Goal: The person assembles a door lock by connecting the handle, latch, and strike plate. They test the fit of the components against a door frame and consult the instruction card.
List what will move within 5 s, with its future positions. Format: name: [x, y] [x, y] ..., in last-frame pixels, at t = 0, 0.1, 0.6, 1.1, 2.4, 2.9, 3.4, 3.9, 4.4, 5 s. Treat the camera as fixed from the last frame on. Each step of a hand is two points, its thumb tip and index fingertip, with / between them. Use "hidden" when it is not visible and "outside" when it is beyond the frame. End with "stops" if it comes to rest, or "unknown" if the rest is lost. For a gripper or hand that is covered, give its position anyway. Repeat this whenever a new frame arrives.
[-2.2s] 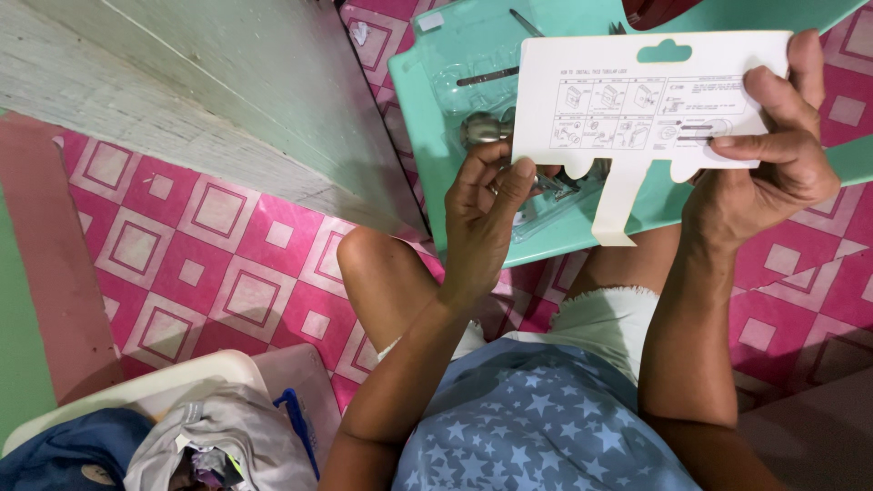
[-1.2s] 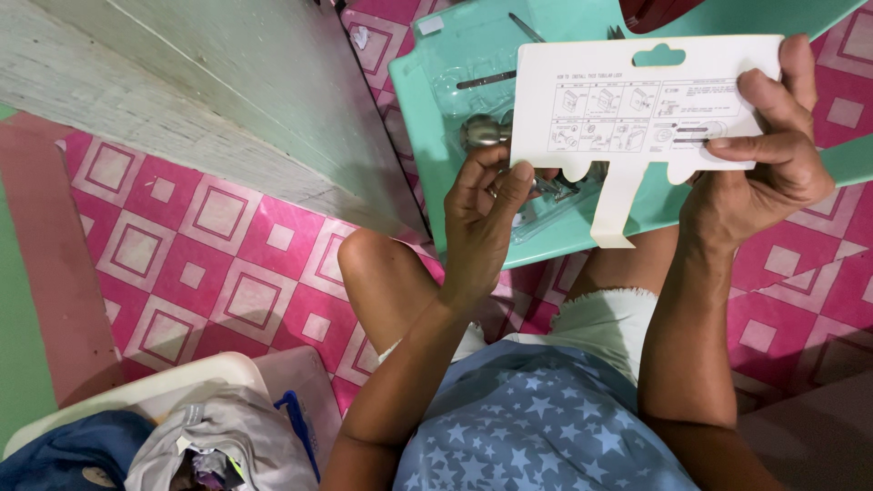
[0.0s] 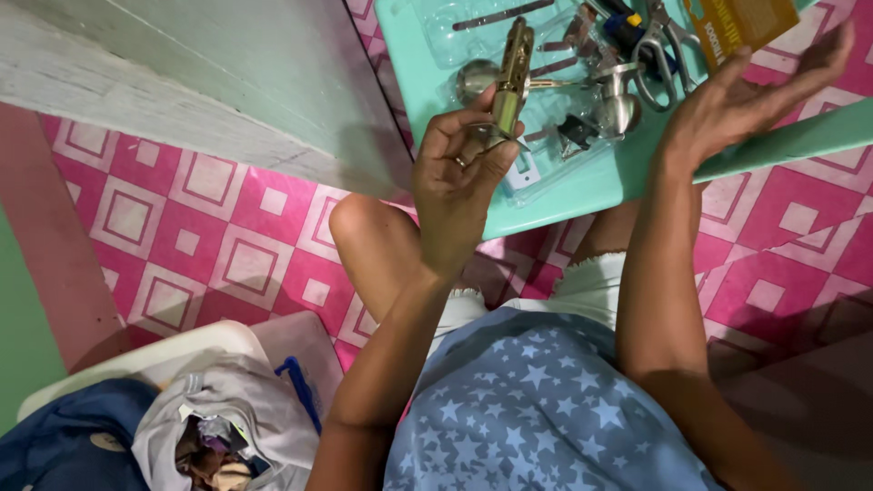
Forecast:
brass door latch: [510, 85] [510, 89] [508, 104] [515, 78] [431, 101] [472, 132] [509, 120] [516, 120] [515, 119] [501, 113]
silver strike plate: [522, 168] [522, 168] [522, 168] [522, 168] [522, 168] [517, 184] [481, 187] [464, 176] [464, 172] [452, 173]
left hand: [509, 149]/[489, 118] [509, 150]/[491, 120] [495, 153]/[485, 123] [492, 169]/[473, 102] [430, 124]/[411, 75] [446, 143]/[451, 100] [494, 162]/[492, 113] [509, 164]/[500, 117] [503, 167]/[492, 110] [503, 172]/[483, 118]
right hand: [747, 46]/[824, 36] [737, 50]/[786, 32] [586, 150]/[611, 104] [550, 42]/outside [553, 156]/[551, 130] [540, 172]/[540, 150] [548, 134]/[550, 119] [525, 130]/[521, 98] [530, 162]/[533, 93] [521, 156]/[530, 145]

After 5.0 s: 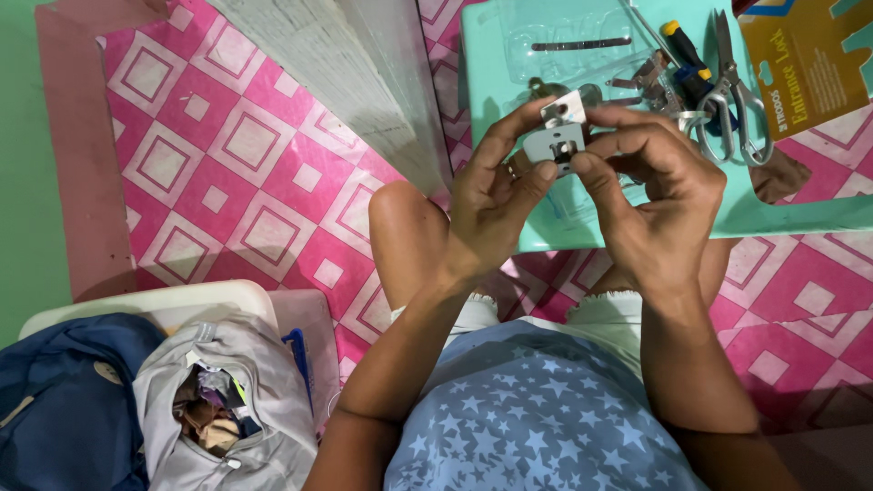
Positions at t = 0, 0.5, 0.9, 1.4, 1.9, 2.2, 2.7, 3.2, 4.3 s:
brass door latch: [562, 112] [556, 107] [545, 112] [576, 121] [556, 108] [576, 110] [596, 118] [593, 122] [573, 159]
silver strike plate: [555, 149] [570, 150] [604, 164] [676, 185] [626, 167] [589, 150] [576, 153] [573, 154] [567, 165]
left hand: [553, 170]/[542, 114] [555, 184]/[547, 115] [584, 195]/[591, 131] [617, 216]/[640, 166] [614, 207]/[599, 131] [584, 165]/[581, 111] [572, 162]/[559, 107] [569, 160]/[563, 121] [557, 159]/[557, 111]
right hand: [575, 156]/[588, 146] [586, 154]/[593, 143] [616, 166]/[615, 157] [621, 172]/[611, 149] [630, 168]/[626, 160] [617, 160]/[621, 161] [602, 165]/[626, 149] [592, 177]/[624, 144] [590, 156]/[601, 129]

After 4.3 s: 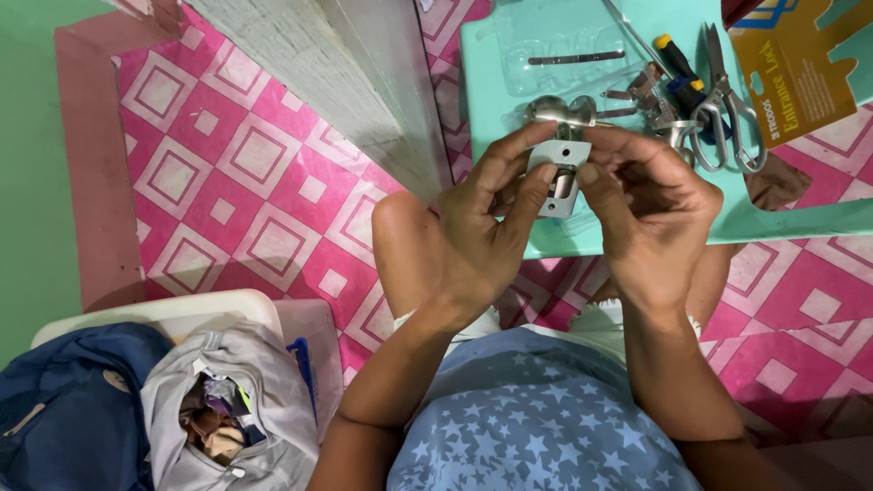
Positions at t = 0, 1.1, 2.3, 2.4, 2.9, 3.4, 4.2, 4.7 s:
brass door latch: [565, 170] [545, 114] [510, 87] [507, 78] hidden outside hidden hidden
silver strike plate: [558, 177] [523, 149] [591, 111] [613, 74] [531, 90] [539, 98] [485, 247] [485, 247]
left hand: [547, 172]/[547, 124] [510, 158]/[504, 116] [511, 124]/[502, 84] [501, 117]/[491, 70] [312, 81]/[175, 12] [222, 89]/[88, 3] unknown
right hand: [583, 166]/[593, 140] [544, 166]/[598, 105] [632, 94]/[633, 84] [644, 71]/[645, 63] [542, 91]/[547, 72] [554, 96]/[555, 80] [466, 72]/outside unknown

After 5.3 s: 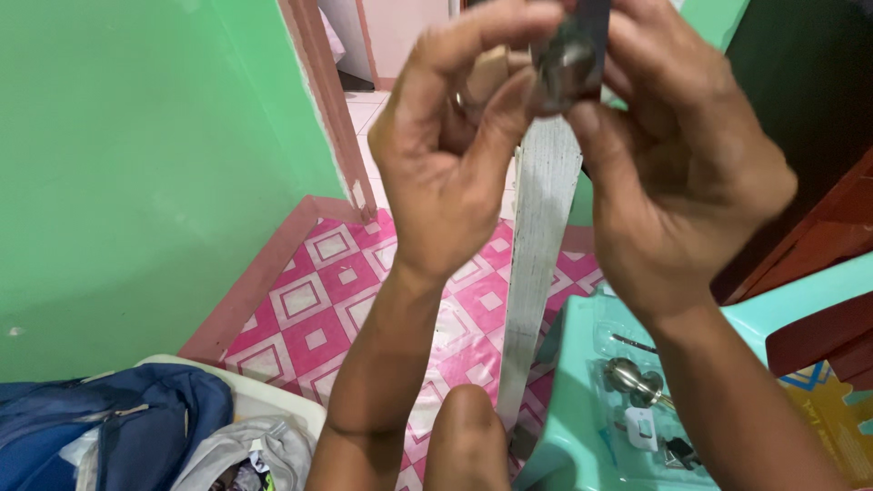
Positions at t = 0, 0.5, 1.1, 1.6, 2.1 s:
brass door latch: [570, 57] [574, 38] hidden hidden hidden
left hand: [537, 75]/[521, 51] [535, 38]/outside outside/[535, 15] outside outside/[574, 22]
right hand: [579, 104]/[619, 40] [602, 73]/[630, 15] [623, 10]/outside outside unknown

